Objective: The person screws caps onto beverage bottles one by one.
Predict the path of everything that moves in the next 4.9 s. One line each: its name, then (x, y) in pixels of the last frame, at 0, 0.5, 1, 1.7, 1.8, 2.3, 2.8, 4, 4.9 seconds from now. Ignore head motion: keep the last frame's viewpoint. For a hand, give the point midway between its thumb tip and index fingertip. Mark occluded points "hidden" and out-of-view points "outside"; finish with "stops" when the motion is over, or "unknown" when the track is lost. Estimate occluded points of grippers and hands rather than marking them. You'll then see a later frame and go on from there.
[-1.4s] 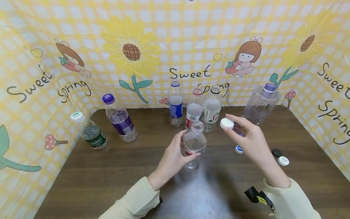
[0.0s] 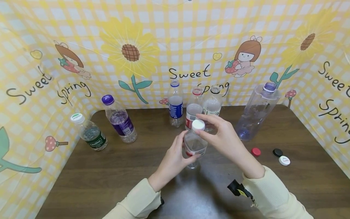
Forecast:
clear bottle with white and red label: (195, 145) (194, 145) (194, 145) (195, 145) (195, 145) (195, 144) (195, 145) (195, 145) (190, 139)
plain white cap: (199, 125) (198, 125) (198, 125) (198, 126) (198, 126) (197, 125) (197, 125) (198, 125) (191, 119)
left hand: (187, 142) (187, 142) (187, 142) (187, 142) (187, 142) (188, 142) (187, 142) (187, 142) (181, 137)
right hand: (190, 124) (190, 126) (189, 124) (190, 125) (191, 125) (192, 126) (191, 125) (191, 126) (212, 122)

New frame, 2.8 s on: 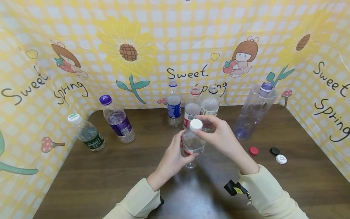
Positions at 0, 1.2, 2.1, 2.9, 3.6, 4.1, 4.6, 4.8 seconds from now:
clear bottle with white and red label: (193, 144) (193, 144) (188, 139) (158, 120) (147, 116) stops
plain white cap: (196, 125) (196, 125) (190, 118) (155, 98) (143, 95) (140, 95) stops
left hand: (185, 142) (186, 142) (179, 136) (151, 118) (139, 114) (136, 113) stops
right hand: (189, 125) (189, 126) (210, 121) (230, 137) (231, 146) stops

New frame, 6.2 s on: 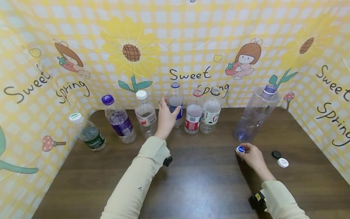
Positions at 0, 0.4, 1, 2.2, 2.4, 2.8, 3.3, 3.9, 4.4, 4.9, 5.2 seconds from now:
blue-label bottle: (176, 106) (176, 106) (181, 103) (174, 106) (172, 109) (176, 117) (191, 131) (200, 140) stops
blue and white cap: (240, 150) (242, 147) (240, 146) (237, 143) (236, 139) (235, 132) (227, 122) (209, 118) (205, 122) stops
left hand: (166, 101) (168, 100) (169, 97) (168, 93) (167, 97) (170, 105) (186, 121) (197, 134) stops
right hand: (232, 148) (234, 146) (231, 145) (229, 141) (229, 138) (226, 131) (219, 120) (202, 117) (197, 121) stops

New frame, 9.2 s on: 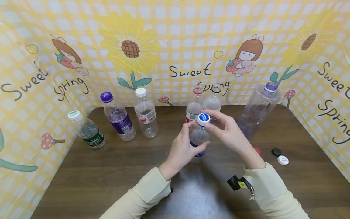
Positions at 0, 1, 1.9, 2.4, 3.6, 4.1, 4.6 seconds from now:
blue-label bottle: (199, 138) (199, 138) (199, 138) (199, 138) (175, 136) (141, 137) (119, 139)
blue and white cap: (203, 119) (204, 119) (204, 119) (203, 119) (174, 116) (131, 116) (104, 117)
left hand: (195, 133) (195, 133) (195, 133) (195, 132) (170, 128) (132, 130) (108, 132)
right hand: (197, 118) (197, 120) (198, 119) (197, 119) (229, 124) (248, 139) (248, 148)

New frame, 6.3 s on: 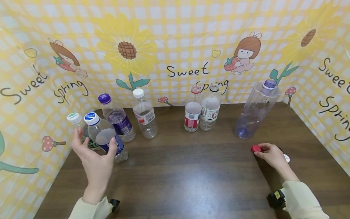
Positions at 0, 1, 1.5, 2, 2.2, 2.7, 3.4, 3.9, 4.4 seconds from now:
red-label bottle: (192, 110) (192, 110) (193, 110) (193, 111) (191, 114) (187, 125) (190, 141) stops
red cap: (256, 148) (256, 142) (250, 138) (247, 135) (246, 134) (239, 129) (218, 122) (204, 120) (195, 122)
left hand: (93, 133) (179, 110) (183, 105) (184, 106) (183, 109) (180, 121) (184, 135) (185, 139) (186, 139)
right hand: (249, 149) (248, 142) (243, 138) (240, 135) (238, 133) (230, 129) (210, 122) (196, 120) (188, 121)

